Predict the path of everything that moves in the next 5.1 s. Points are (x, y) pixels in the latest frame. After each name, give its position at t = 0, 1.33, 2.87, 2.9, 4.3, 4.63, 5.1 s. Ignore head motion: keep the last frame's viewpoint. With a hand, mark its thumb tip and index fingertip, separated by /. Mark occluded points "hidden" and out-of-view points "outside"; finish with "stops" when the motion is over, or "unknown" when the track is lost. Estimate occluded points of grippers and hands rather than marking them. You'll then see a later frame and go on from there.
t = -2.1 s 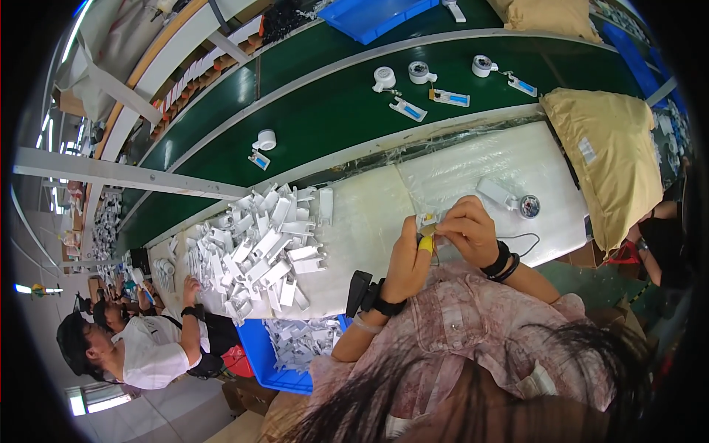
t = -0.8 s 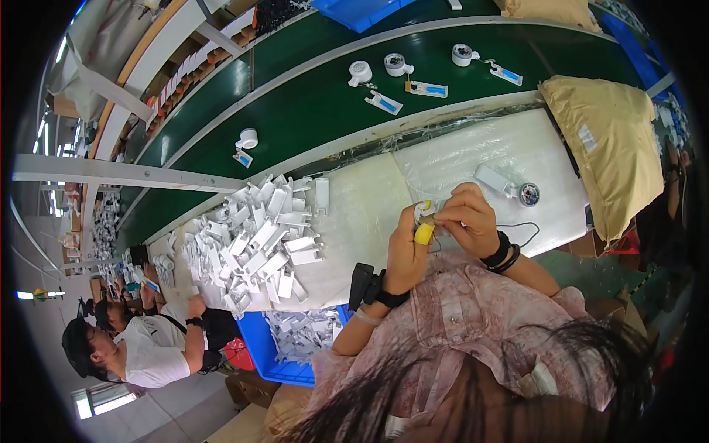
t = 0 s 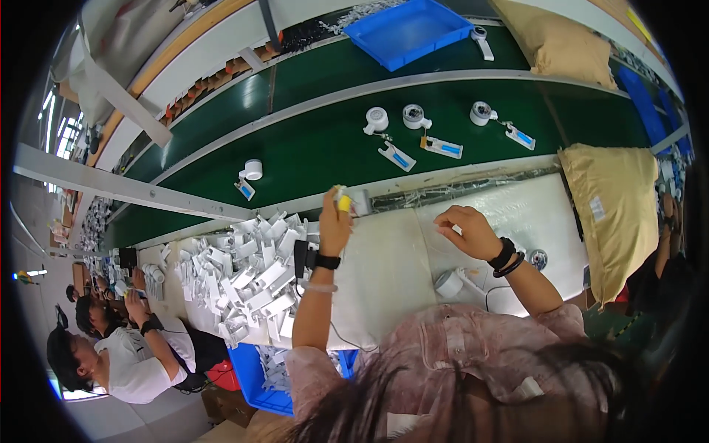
white handheld fan with open handle: (351, 200) (267, 208) stops
white handheld fan with open handle: (385, 138) (364, 150) (452, 277) (451, 277) (462, 288) stops
left hand: (346, 204)/(339, 189) (371, 176)/(360, 165) (439, 275)/(445, 256) (439, 275)/(445, 256) (450, 298)/(454, 276) stops
right hand: (442, 232)/(441, 224) (439, 255)/(436, 252) (469, 278)/(475, 277) (469, 279)/(475, 278) (467, 286)/(469, 285) stops

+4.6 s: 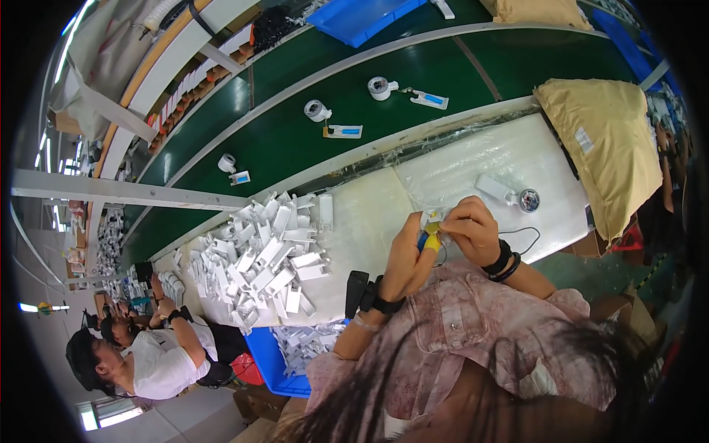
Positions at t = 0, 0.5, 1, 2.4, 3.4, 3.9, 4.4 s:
white handheld fan with open handle: (432, 225) (431, 226) (428, 226) (435, 229) (440, 102) (417, 93) (417, 93)
white handheld fan with open handle: (328, 122) (328, 122) (328, 122) (328, 122) (286, 146) (284, 135) (380, 172)
left hand: (429, 244)/(431, 219) (430, 240)/(431, 221) (427, 235)/(426, 220) (435, 241)/(434, 226) (299, 161)/(293, 170) (296, 160)/(287, 155) (385, 210)/(391, 207)
right hand: (446, 229)/(443, 225) (444, 232)/(442, 226) (439, 233)/(438, 225) (446, 238)/(444, 233) (457, 100)/(456, 97) (442, 143)/(439, 135) (411, 201)/(399, 185)

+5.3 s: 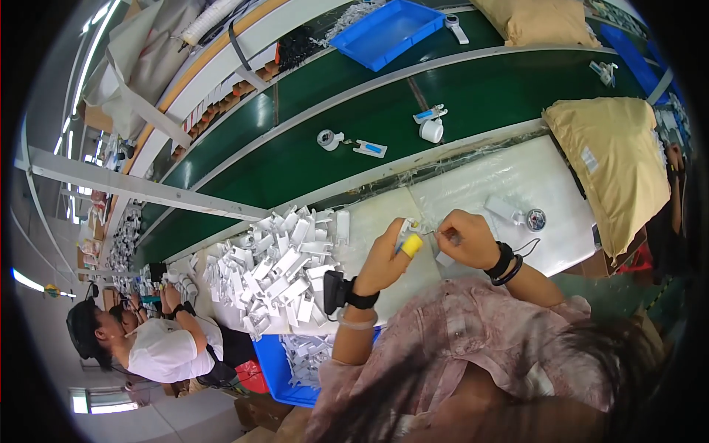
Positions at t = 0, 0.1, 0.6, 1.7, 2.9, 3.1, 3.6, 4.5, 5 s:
white handheld fan with open handle: (422, 235) (418, 235) (425, 233) (428, 237) (425, 228) (425, 218) (453, 123) (422, 116) (422, 116)
white handheld fan with open handle: (347, 143) (347, 143) (347, 143) (347, 143) (347, 143) (347, 143) (304, 157) (319, 181) (471, 301)
left hand: (414, 241)/(414, 227) (411, 236)/(416, 228) (423, 253)/(425, 231) (431, 259)/(428, 232) (429, 250)/(432, 234) (401, 226)/(402, 210) (326, 172)/(317, 182) (383, 238)/(390, 228) (421, 267)/(427, 241)
right hand: (437, 239)/(440, 233) (439, 235)/(444, 231) (440, 246)/(440, 243) (442, 249)/(442, 244) (440, 242)/(439, 239) (443, 211)/(442, 208) (466, 120)/(465, 116) (423, 229)/(411, 202) (465, 272)/(461, 272)

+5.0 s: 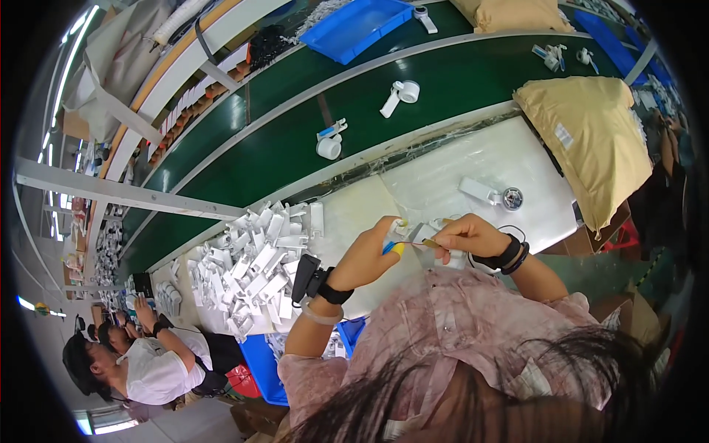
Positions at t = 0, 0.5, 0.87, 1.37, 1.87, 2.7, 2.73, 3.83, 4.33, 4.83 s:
white handheld fan with open handle: (413, 236) (411, 237) (396, 235) (395, 239) (399, 240) (399, 234) (399, 234) (403, 197) (404, 99) (405, 92)
white handheld fan with open handle: hidden hidden hidden hidden hidden hidden hidden hidden (437, 234) (422, 210)
left hand: (396, 251)/(400, 224) (408, 238)/(415, 225) (405, 235)/(410, 221) (414, 252)/(417, 228) (415, 256)/(420, 232) (417, 246)/(419, 230) (418, 246)/(420, 230) (408, 213)/(404, 193) (432, 252)/(426, 223) (403, 216)/(398, 191)
right hand: (442, 253)/(438, 254) (437, 230)/(440, 226) (432, 236)/(434, 233) (431, 247)/(430, 241) (432, 244)/(429, 241) (431, 245)/(428, 241) (430, 245)/(428, 241) (424, 218)/(420, 195) (426, 106)/(430, 96) (436, 192)/(431, 183)

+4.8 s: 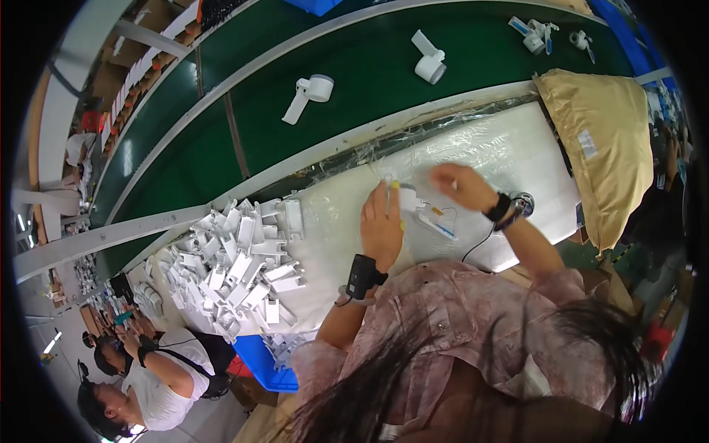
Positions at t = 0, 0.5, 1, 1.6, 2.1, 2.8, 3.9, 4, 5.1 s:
white handheld fan with open handle: (422, 210) (412, 215) (401, 247) (397, 258) (416, 276) (431, 283) (434, 285) (434, 285) (426, 279)
left hand: (397, 214)/(394, 188) (418, 228)/(420, 221) (399, 253)/(405, 246) (401, 267)/(399, 244) (410, 264)/(415, 244) (423, 287)/(427, 259) (426, 295)/(430, 260) (426, 295)/(431, 260) (420, 276)/(425, 256)
right hand: (438, 187)/(432, 175) (421, 239)/(413, 216) (413, 236)/(401, 230) (420, 253)/(412, 249) (442, 270)/(441, 263) (441, 283)/(444, 284) (441, 282)/(446, 285) (441, 282)/(446, 286) (435, 278)/(438, 280)

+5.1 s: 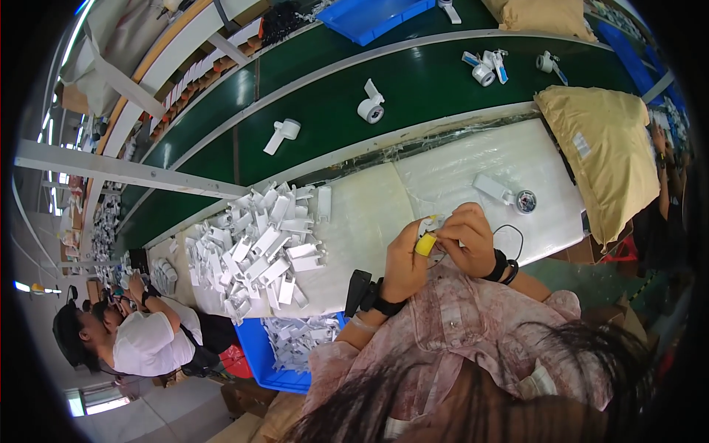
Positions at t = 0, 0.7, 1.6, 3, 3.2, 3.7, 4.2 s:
white handheld fan with open handle: (430, 227) (405, 122) (373, 112) stops
white handheld fan with open handle: (479, 70) (479, 70) (453, 86) (432, 225) (427, 225) (424, 214) (425, 219)
left hand: (427, 233)/(431, 219) (394, 115)/(400, 113) (421, 191)/(423, 175) (431, 227)/(436, 214) (424, 222)/(432, 207) (421, 220)/(426, 202) (424, 231)/(431, 209)
right hand: (439, 237)/(441, 233) (485, 134)/(481, 118) (457, 72)/(459, 80) (453, 223)/(452, 230) (452, 238)/(451, 245) (445, 219)/(450, 213) (442, 229)/(441, 223)

